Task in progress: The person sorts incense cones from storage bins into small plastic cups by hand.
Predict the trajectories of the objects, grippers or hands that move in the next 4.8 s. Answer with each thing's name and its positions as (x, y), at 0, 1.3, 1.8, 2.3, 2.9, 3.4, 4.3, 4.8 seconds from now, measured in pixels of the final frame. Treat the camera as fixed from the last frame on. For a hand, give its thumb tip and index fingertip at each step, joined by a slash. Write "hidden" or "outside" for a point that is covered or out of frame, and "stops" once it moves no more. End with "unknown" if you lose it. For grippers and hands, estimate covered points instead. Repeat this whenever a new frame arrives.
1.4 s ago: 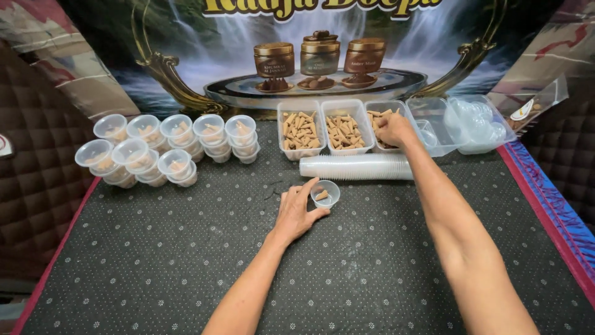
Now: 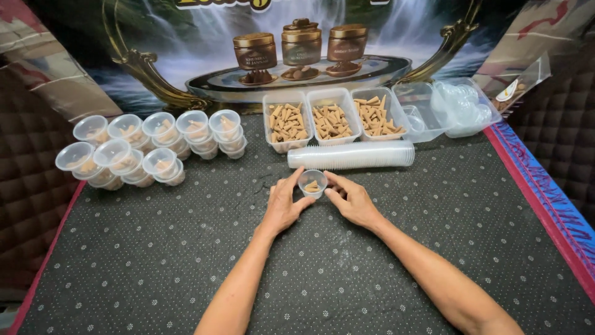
tan incense cone: hidden hidden hidden hidden (314, 177) (309, 187) stops
right hand: (328, 192)/(324, 173) (331, 162)/(329, 156) (321, 126)/(320, 119) (328, 129)/(327, 126) (318, 175)/(316, 169) (327, 190)/(321, 172) (320, 193)/(316, 179) (341, 131)/(345, 125)

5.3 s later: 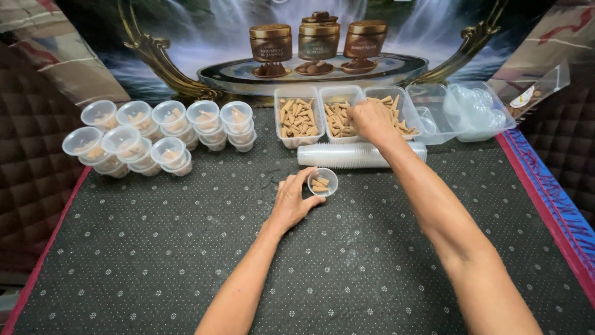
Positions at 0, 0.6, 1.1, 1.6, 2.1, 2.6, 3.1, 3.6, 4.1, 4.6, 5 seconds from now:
round clear plastic lid: hidden hidden hidden hidden hidden hidden hidden hidden hidden (427, 113) (422, 129)
right hand: (350, 121)/(351, 123) (324, 182)/(327, 178) (334, 196)/(339, 169) (332, 196)/(336, 175) (339, 193)/(338, 172) (425, 130)/(428, 116) (422, 136)/(414, 118) (413, 138)/(410, 112) (414, 127)/(414, 113) (424, 107)/(419, 98) (429, 120)/(430, 106)

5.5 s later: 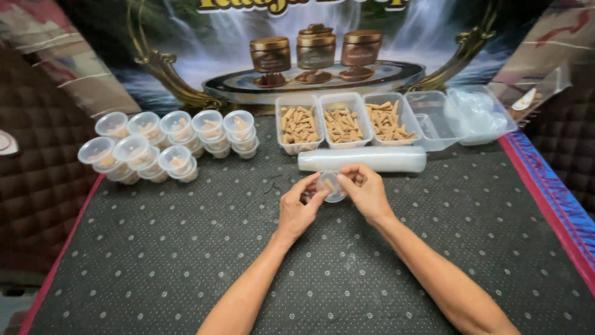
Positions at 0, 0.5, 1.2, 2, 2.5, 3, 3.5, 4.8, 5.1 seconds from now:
left hand: (327, 192)/(319, 173) (318, 183)/(311, 171) (317, 183)/(311, 168) (324, 187)/(321, 172) (321, 185)/(317, 169) (324, 186)/(318, 168) stops

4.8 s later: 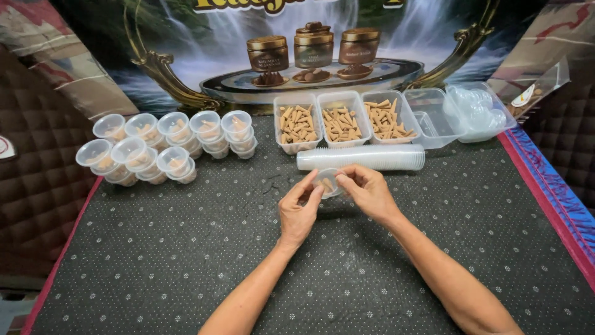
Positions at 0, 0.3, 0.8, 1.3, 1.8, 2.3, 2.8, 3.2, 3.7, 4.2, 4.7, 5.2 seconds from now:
small clear plastic cup: (326, 185) (326, 185) (327, 186) (326, 185) (326, 185) (327, 186) (325, 185) (324, 185) (325, 185) (325, 184) (325, 183) (308, 174)
round clear plastic lid: (328, 182) (328, 182) (329, 184) (326, 182) (327, 182) (328, 183) (325, 180) (325, 181) (326, 181) (330, 176) (348, 164) (351, 164)
left hand: (322, 188)/(315, 170) (323, 189)/(315, 170) (321, 189)/(315, 170) (320, 188)/(313, 169) (322, 189)/(314, 168) (322, 190)/(315, 168) (321, 189)/(310, 166) (321, 191)/(311, 168) (321, 190)/(310, 166) (327, 192)/(315, 167) (331, 202)/(312, 171) (319, 187)/(295, 163)
right hand: (337, 177)/(335, 173) (339, 175)/(335, 173) (335, 177)/(331, 171) (341, 177)/(336, 172) (341, 175)/(337, 171) (336, 178)/(334, 171) (338, 178)/(335, 171) (339, 176)/(336, 172) (335, 179)/(332, 172) (342, 173)/(339, 170) (362, 162)/(362, 156) (364, 161)/(363, 154)

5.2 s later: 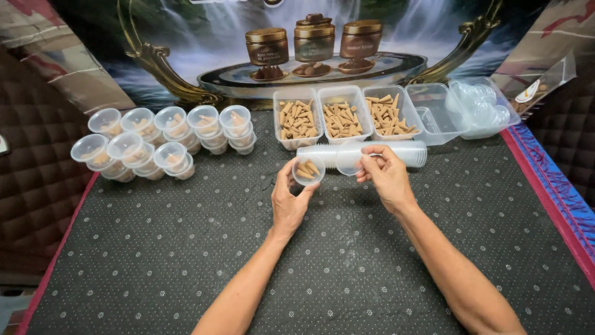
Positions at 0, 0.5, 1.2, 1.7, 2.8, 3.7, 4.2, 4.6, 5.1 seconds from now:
small clear plastic cup: (308, 170) (309, 171) (324, 176) (326, 178) (329, 184) (323, 193) (315, 190) (319, 181) (325, 177)
round clear plastic lid: (351, 160) (340, 170) (327, 174) (327, 176) (329, 184) (323, 193) (315, 189) (320, 178) (325, 174)
left hand: (319, 184)/(294, 159) (319, 183)/(293, 157) (327, 190)/(311, 162) (319, 182)/(312, 161) (317, 182)/(318, 166) (311, 174)/(318, 171) (302, 174)/(310, 177) (314, 179)/(304, 160) (323, 184)/(312, 160)
right hand: (365, 158)/(364, 151) (355, 167)/(354, 159) (339, 178)/(342, 174) (341, 176)/(342, 171) (340, 175)/(335, 165) (331, 183)/(326, 174) (318, 197)/(314, 186) (324, 186)/(320, 179) (338, 175)/(331, 166)

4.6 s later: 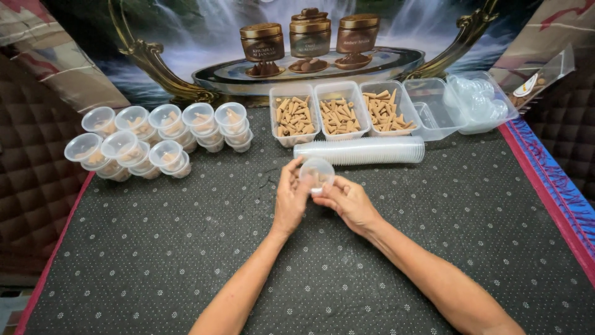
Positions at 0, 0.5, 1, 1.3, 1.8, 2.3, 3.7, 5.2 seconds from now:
small clear plastic cup: (316, 179) (321, 174) (323, 174) (325, 177) (328, 180) (331, 185) (321, 181) (323, 180)
round clear plastic lid: (316, 175) (321, 172) (323, 172) (325, 176) (328, 180) (331, 185) (321, 178) (323, 178)
left hand: (310, 177)/(300, 157) (320, 181)/(308, 157) (321, 182)/(309, 159) (318, 180)/(314, 161) (318, 183)/(314, 163) (323, 187)/(321, 168) (317, 181)/(303, 161) (320, 183)/(296, 156)
right hand: (321, 183)/(316, 177) (334, 172)/(328, 162) (341, 167)/(333, 157) (334, 170)/(331, 159) (339, 168)/(332, 162) (333, 165)/(328, 168) (325, 181)/(331, 165) (333, 175)/(333, 163)

